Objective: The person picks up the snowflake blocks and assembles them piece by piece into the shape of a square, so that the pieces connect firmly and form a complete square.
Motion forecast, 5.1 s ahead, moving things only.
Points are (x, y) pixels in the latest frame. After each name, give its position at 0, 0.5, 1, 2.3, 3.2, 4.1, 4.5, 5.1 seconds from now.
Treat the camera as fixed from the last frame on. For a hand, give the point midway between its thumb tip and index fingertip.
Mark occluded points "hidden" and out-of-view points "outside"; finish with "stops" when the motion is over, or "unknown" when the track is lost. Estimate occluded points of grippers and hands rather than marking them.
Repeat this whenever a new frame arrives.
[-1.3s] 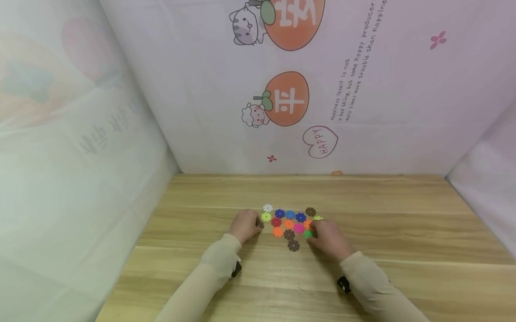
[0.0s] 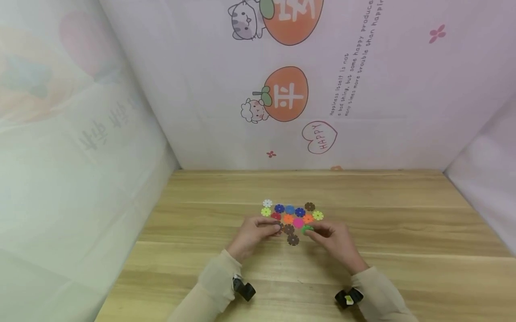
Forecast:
brown snowflake block: (279, 228) (287, 232) (287, 236) (270, 234) (269, 236) (273, 237) stops
green snowflake block: (307, 229) (297, 233) (294, 238) (278, 234) (277, 235) (282, 236) (283, 237) (284, 239)
left hand: (285, 227) (292, 230) (292, 235) (275, 232) (275, 234) (280, 235) (282, 236) (282, 238)
right hand: (310, 232) (303, 236) (299, 239) (315, 240) (295, 242) (304, 235) (299, 236) (297, 235)

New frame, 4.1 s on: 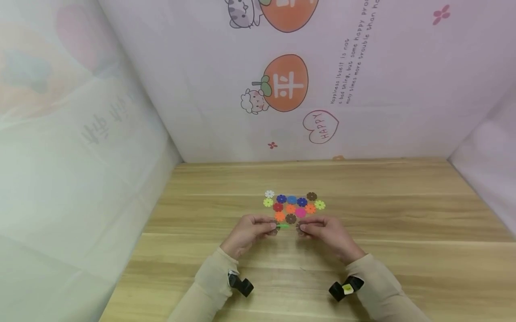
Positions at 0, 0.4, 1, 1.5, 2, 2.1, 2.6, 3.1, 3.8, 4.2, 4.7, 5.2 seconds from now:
brown snowflake block: (275, 228) (277, 229) (278, 230) (280, 250) (273, 249) (273, 248) (273, 250) (275, 250) (276, 251) (277, 253) (274, 256) (274, 262)
green snowflake block: (283, 226) (285, 227) (286, 229) (283, 243) (274, 239) (274, 237) (274, 239) (277, 240) (278, 240) (280, 243) (278, 245) (278, 252)
brown snowflake block: (301, 229) (295, 229) (293, 230) (286, 235) (276, 230) (275, 229) (276, 230) (278, 231) (280, 231) (281, 234) (281, 237) (281, 242)
brown snowflake block: (291, 218) (291, 218) (291, 218) (291, 218) (291, 218) (291, 218) (291, 218) (290, 219) (294, 221) (289, 224) (286, 227) (285, 233)
left hand: (281, 226) (283, 227) (284, 229) (292, 233) (282, 228) (281, 227) (281, 229) (283, 229) (285, 229) (287, 231) (287, 235) (289, 240)
right hand: (306, 226) (300, 226) (298, 226) (294, 232) (304, 228) (305, 226) (298, 218) (295, 221) (299, 221) (294, 222) (290, 227) (290, 232)

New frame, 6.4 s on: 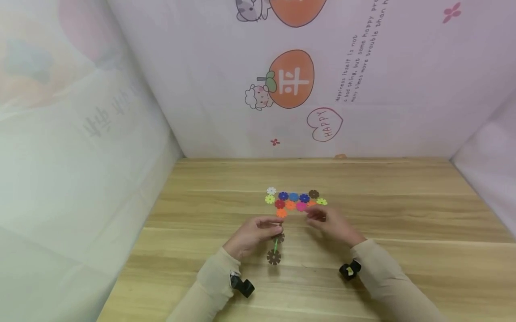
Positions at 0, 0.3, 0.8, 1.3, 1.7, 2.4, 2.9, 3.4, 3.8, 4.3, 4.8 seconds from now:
yellow snowflake block: (322, 202) (322, 202) (320, 201) (320, 208) (301, 207) (287, 213) (285, 218) (280, 220) (281, 221) (275, 219) (277, 219)
right hand: (311, 217) (331, 208) (325, 199) (323, 207) (306, 204) (289, 209) (286, 216) (286, 219) (310, 210) (320, 205) (313, 211)

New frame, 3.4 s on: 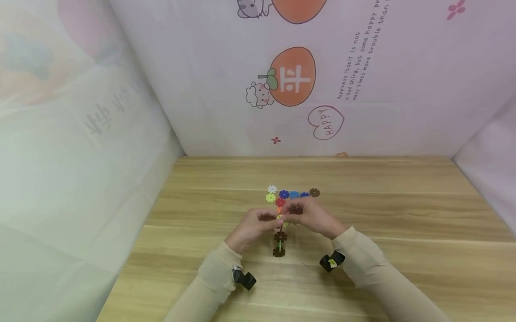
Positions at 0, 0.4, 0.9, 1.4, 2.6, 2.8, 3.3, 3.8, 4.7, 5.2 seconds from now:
brown snowflake block: (279, 251) (277, 255) (276, 253) (277, 252) (279, 258) (277, 259) (279, 267) (279, 267) (285, 264) (283, 261)
green snowflake block: (280, 244) (279, 247) (276, 245) (278, 244) (280, 250) (278, 251) (279, 257) (279, 256) (282, 254) (282, 250)
orange snowflake block: (313, 204) (313, 204) (313, 204) (313, 209) (292, 224) (291, 225) (287, 222) stops
right hand: (286, 218) (310, 209) (321, 204) (314, 210) (298, 227) (297, 228) (293, 224) (293, 232) (287, 241) (288, 238)

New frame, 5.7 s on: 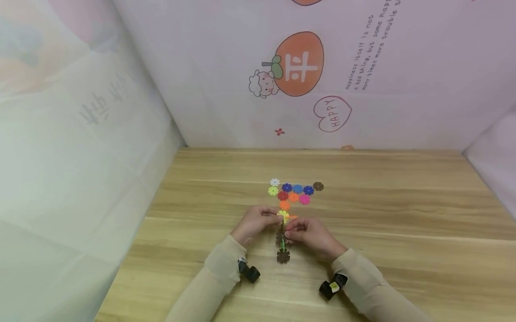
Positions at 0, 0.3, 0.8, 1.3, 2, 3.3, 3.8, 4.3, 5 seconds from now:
brown snowflake block: (283, 256) (285, 257) (286, 255) (285, 253) (286, 256) (285, 256) (286, 259) (286, 260) (288, 267)
yellow snowflake block: (283, 216) (283, 217) (282, 216) (280, 214) (279, 217) (279, 218) (281, 220) (282, 221) (281, 226)
orange snowflake block: (285, 205) (285, 205) (285, 205) (285, 205) (285, 205) (300, 215) (300, 219) (299, 220) (296, 221)
right hand: (291, 234) (291, 235) (293, 233) (291, 232) (295, 209) (307, 215) (307, 219) stops

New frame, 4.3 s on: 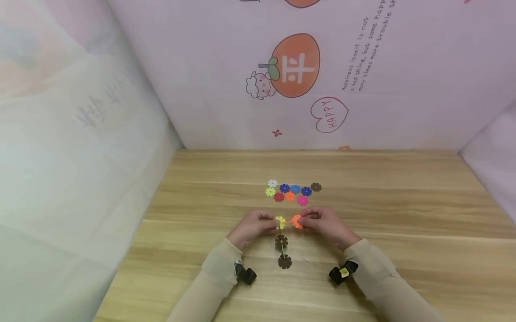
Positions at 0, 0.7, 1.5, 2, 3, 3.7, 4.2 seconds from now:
brown snowflake block: (285, 261) (287, 267) (307, 269) (308, 268) (316, 258) stops
green snowflake block: (283, 252) (284, 257) (299, 261) (300, 261) (307, 255) stops
brown snowflake block: (281, 242) (283, 247) (291, 254) (292, 255) (297, 250) stops
brown snowflake block: (281, 233) (281, 238) (283, 249) (284, 250) (288, 248) stops
yellow snowflake block: (280, 222) (280, 227) (276, 242) (276, 244) (280, 243) stops
orange snowflake block: (289, 222) (288, 226) (279, 235) stops
orange snowflake block: (297, 221) (295, 222) (283, 227) stops
pink snowflake block: (302, 200) (302, 200) (302, 200) (302, 200) (297, 212) (287, 215) (284, 218)
right hand: (304, 220) (302, 220) (294, 217) (312, 202) (302, 210) (292, 216) (289, 217)

